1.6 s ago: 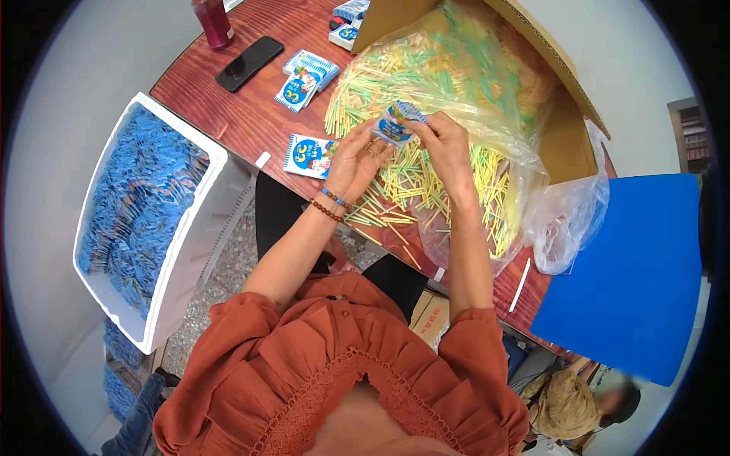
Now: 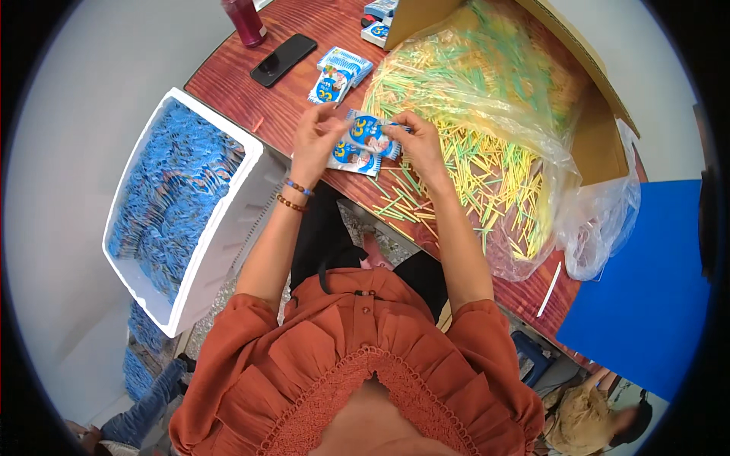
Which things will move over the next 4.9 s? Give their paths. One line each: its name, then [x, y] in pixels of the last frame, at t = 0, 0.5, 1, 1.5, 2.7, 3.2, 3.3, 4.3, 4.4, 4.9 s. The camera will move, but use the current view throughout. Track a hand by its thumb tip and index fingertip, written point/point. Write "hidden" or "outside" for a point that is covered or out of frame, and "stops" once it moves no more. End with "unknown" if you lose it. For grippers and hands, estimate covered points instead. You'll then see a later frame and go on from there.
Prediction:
blue and white candy packet: [372, 133] [428, 169] [433, 180] [435, 179] [449, 186] [433, 176] [433, 175] [439, 174] stops
bunch of yellow and green candy straws: hidden hidden hidden hidden hidden hidden hidden [510, 177] [513, 177] [496, 172]
left hand: [343, 119]/[335, 107] [413, 153]/[414, 151] [418, 163]/[421, 161] [418, 163]/[420, 159] [417, 163]/[425, 179] [401, 159]/[411, 172] [402, 158]/[413, 171] [411, 162]/[418, 169] [417, 164]/[423, 171] [411, 159]/[426, 171]
right hand: [388, 127]/[392, 126] [438, 162]/[436, 164] [441, 172]/[436, 170] [439, 177]/[435, 174] [457, 200]/[455, 184] [515, 154]/[521, 158] [517, 155]/[517, 158] [508, 174]/[501, 169] [510, 174]/[500, 168] [490, 165]/[482, 156]

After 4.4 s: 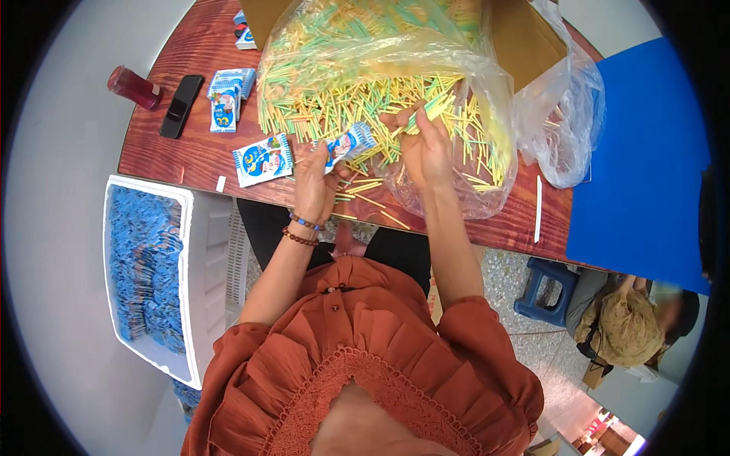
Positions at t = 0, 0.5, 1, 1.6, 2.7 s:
blue and white candy packet: [347, 145] [344, 146] [341, 140] [321, 121] [222, 122]
bunch of yellow and green candy straws: [429, 111] [394, 115] [372, 118] [345, 107] hidden
left hand: [323, 145]/[333, 148] [314, 143]/[334, 147] [312, 138]/[329, 138] [299, 127]/[315, 116] [210, 139]/[218, 123]
right hand: [423, 109]/[409, 108] [382, 112]/[373, 107] [368, 113]/[355, 97] [331, 127]/[347, 90] [233, 102]/[238, 107]

